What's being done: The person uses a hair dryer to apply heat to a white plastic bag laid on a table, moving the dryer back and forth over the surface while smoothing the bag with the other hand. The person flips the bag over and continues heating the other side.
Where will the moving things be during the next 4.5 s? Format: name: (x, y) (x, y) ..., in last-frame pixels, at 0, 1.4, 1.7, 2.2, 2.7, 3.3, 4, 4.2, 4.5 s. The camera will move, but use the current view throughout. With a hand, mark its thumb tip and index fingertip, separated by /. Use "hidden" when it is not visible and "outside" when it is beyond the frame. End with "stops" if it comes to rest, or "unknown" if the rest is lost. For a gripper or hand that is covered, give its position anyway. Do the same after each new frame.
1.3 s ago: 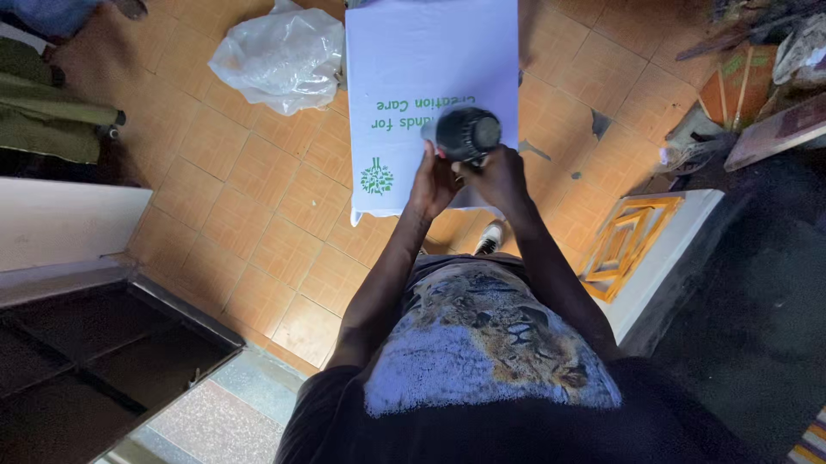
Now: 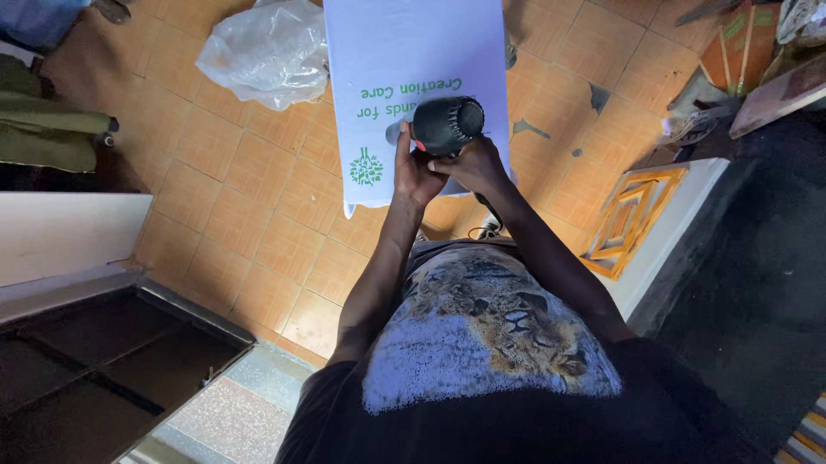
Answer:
black hair dryer: (444, 125) (492, 123) (479, 144) (465, 144) (486, 122) (456, 137) (476, 120) (448, 111) (428, 134)
left hand: (405, 122)/(438, 126) (424, 167)/(408, 147) (423, 167)/(408, 148) (418, 168)/(402, 147) (416, 172)/(407, 155) (397, 173)/(389, 167) (424, 188)/(424, 184) (425, 189)/(426, 188) (424, 186)/(421, 179)
right hand: (432, 162)/(444, 146) (496, 155)/(512, 155) (486, 171)/(498, 170) (477, 167)/(488, 171) (489, 152)/(504, 155) (466, 162)/(477, 161) (478, 145)/(493, 148) (449, 134)/(462, 140) (438, 155)/(452, 155)

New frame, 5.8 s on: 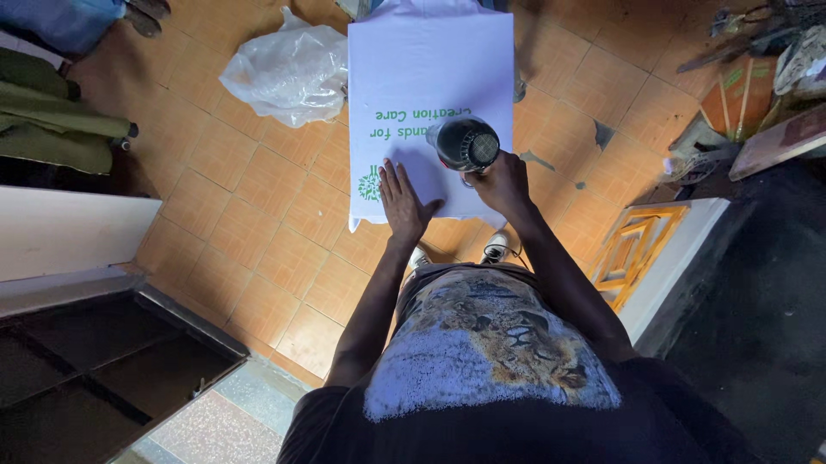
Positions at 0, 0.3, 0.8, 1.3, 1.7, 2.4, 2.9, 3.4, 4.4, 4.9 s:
black hair dryer: (466, 144) (452, 154) (464, 152) (465, 125) (407, 130) (467, 121) (494, 121) (488, 138) stops
left hand: (444, 205)/(400, 165) (446, 204)/(401, 164) (453, 203)/(410, 164) (422, 200)/(379, 180) (421, 202)/(369, 179) (425, 201)/(375, 178) (428, 201)/(375, 178) (434, 198)/(403, 172) (442, 206)/(435, 194) (443, 207)/(440, 204)
right hand: (468, 168)/(482, 173) (458, 175)/(471, 178) (466, 170)/(479, 177) (461, 150)/(473, 154) (414, 154)/(426, 156) (460, 149)/(470, 153) (485, 151)/(497, 153) (480, 167)/(492, 172) stops

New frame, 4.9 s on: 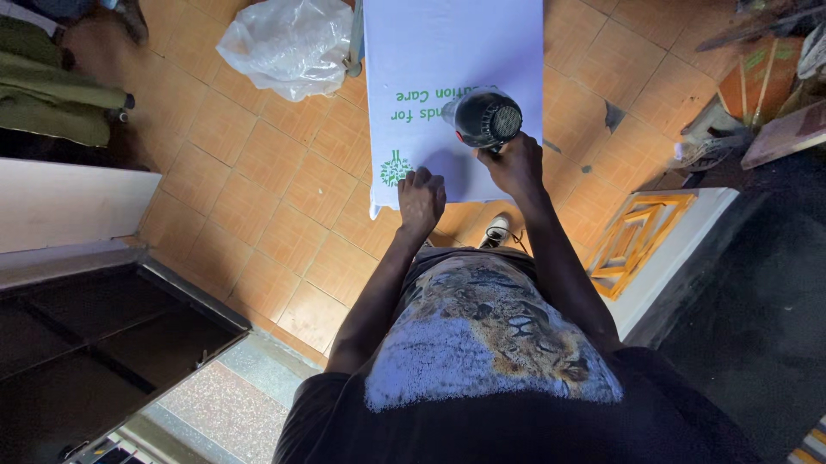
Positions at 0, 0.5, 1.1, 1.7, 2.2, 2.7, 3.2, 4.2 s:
black hair dryer: (485, 120) (475, 128) (458, 135) (439, 142) (449, 139) (464, 136) (480, 162) (576, 151)
left hand: (444, 190)/(440, 187) (446, 192)/(442, 189) (417, 188)/(411, 187) (427, 197)/(395, 181) (428, 185)/(412, 165) (438, 189)/(425, 173) (424, 150)/(443, 155) (524, 124)/(539, 128)
right hand: (482, 145)/(494, 153) (475, 153)/(485, 157) (459, 157)/(475, 164) (444, 164)/(460, 168) (455, 162)/(469, 170) (468, 158)/(481, 168) (468, 190)/(471, 182) (573, 172)/(584, 155)

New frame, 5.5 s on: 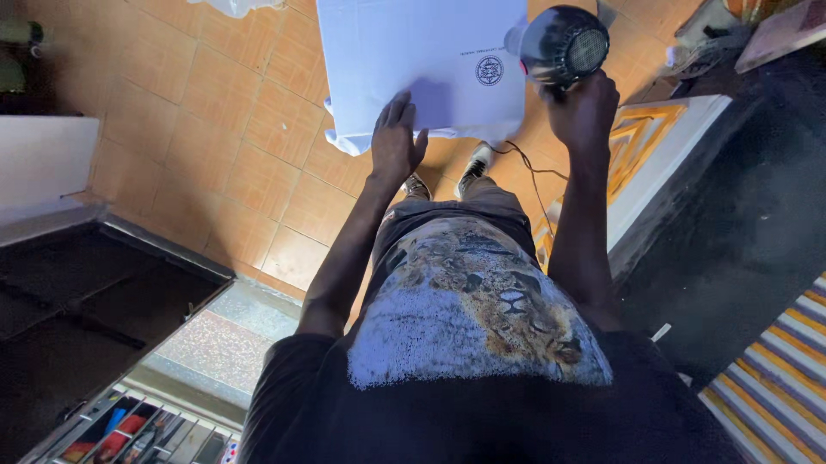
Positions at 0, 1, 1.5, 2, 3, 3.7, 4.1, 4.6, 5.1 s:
black hair dryer: (563, 46) (502, 38) (511, 88) (534, 45) (522, 59) (520, 56) (490, 62) (521, 74) (525, 58)
left hand: (424, 131)/(414, 106) (431, 126)/(415, 101) (415, 128)/(398, 96) (413, 127)/(403, 98) (417, 121)/(402, 97) (417, 130)/(402, 99) stops
right hand: (538, 86)/(570, 94) (500, 76)/(526, 72) (509, 126)/(526, 125) (518, 86)/(555, 75) (525, 97)/(543, 104) (516, 96)/(542, 92) (486, 101)/(507, 95) (515, 114)/(538, 108) (528, 97)/(547, 107)

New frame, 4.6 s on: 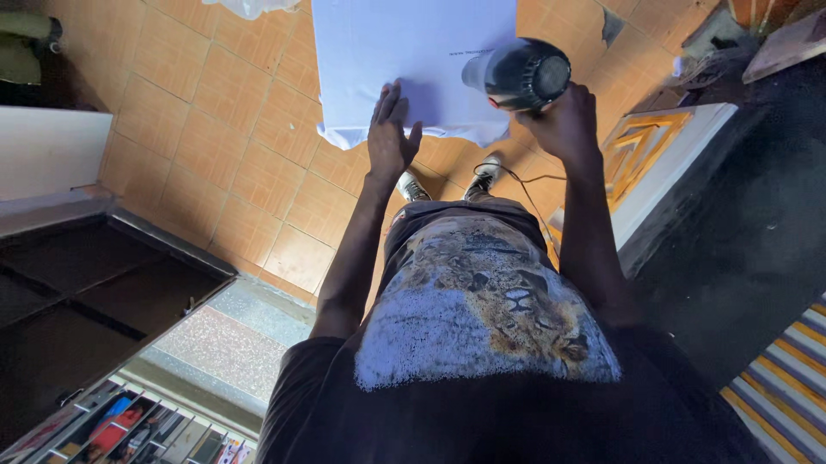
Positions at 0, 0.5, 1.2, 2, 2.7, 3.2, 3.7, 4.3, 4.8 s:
black hair dryer: (523, 75) (527, 59) (526, 49) (485, 68) (519, 59) (521, 62) (506, 55) (497, 59) (529, 37)
left hand: (418, 124)/(409, 103) (416, 123)/(405, 102) (409, 123)/(401, 104) (415, 114)/(386, 82) (441, 101)/(419, 67) (433, 116)/(432, 101) (404, 115)/(385, 97) (406, 91)/(379, 67) (497, 138)/(494, 97)
right hand: (517, 114)/(539, 109) (529, 98)/(548, 108) (527, 89)/(546, 80) (487, 104)/(507, 101) (515, 98)/(538, 104) (521, 102)/(543, 105) (495, 91)/(516, 90) (495, 95)/(517, 93) (521, 74)/(544, 84)

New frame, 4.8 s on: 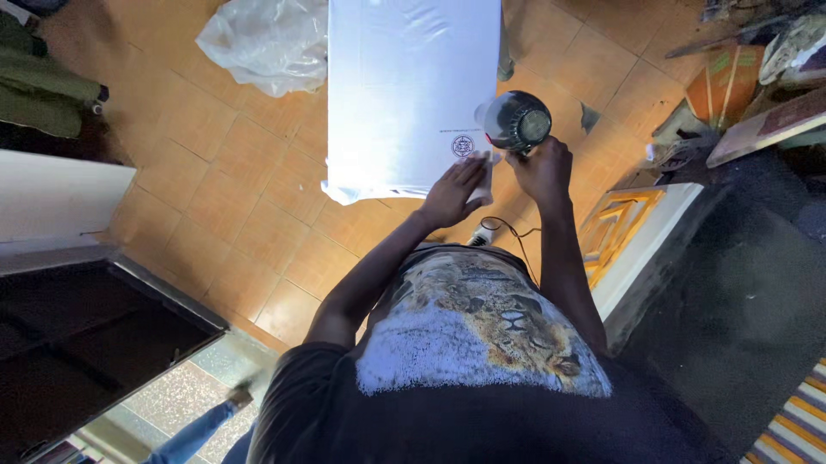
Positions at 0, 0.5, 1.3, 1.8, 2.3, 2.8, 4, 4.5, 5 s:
black hair dryer: (515, 121) (477, 126) (506, 129) (596, 125) (589, 110) (600, 103) (654, 92) (615, 100) (623, 93)
left hand: (490, 202)/(487, 168) (404, 170)/(398, 164) (437, 178)/(432, 165) (474, 165)/(467, 166) (495, 157)/(492, 154) (506, 155)/(503, 149) (540, 161)/(520, 138) (617, 122)/(600, 75) (622, 113)/(615, 67)
right hand: (509, 149)/(529, 158) (478, 148)/(493, 162) (499, 158)/(516, 165) (584, 151)/(594, 167) (577, 136)/(587, 141) (591, 134)/(603, 124) (650, 127)/(668, 125) (619, 136)/(647, 126) (677, 98)/(676, 100)

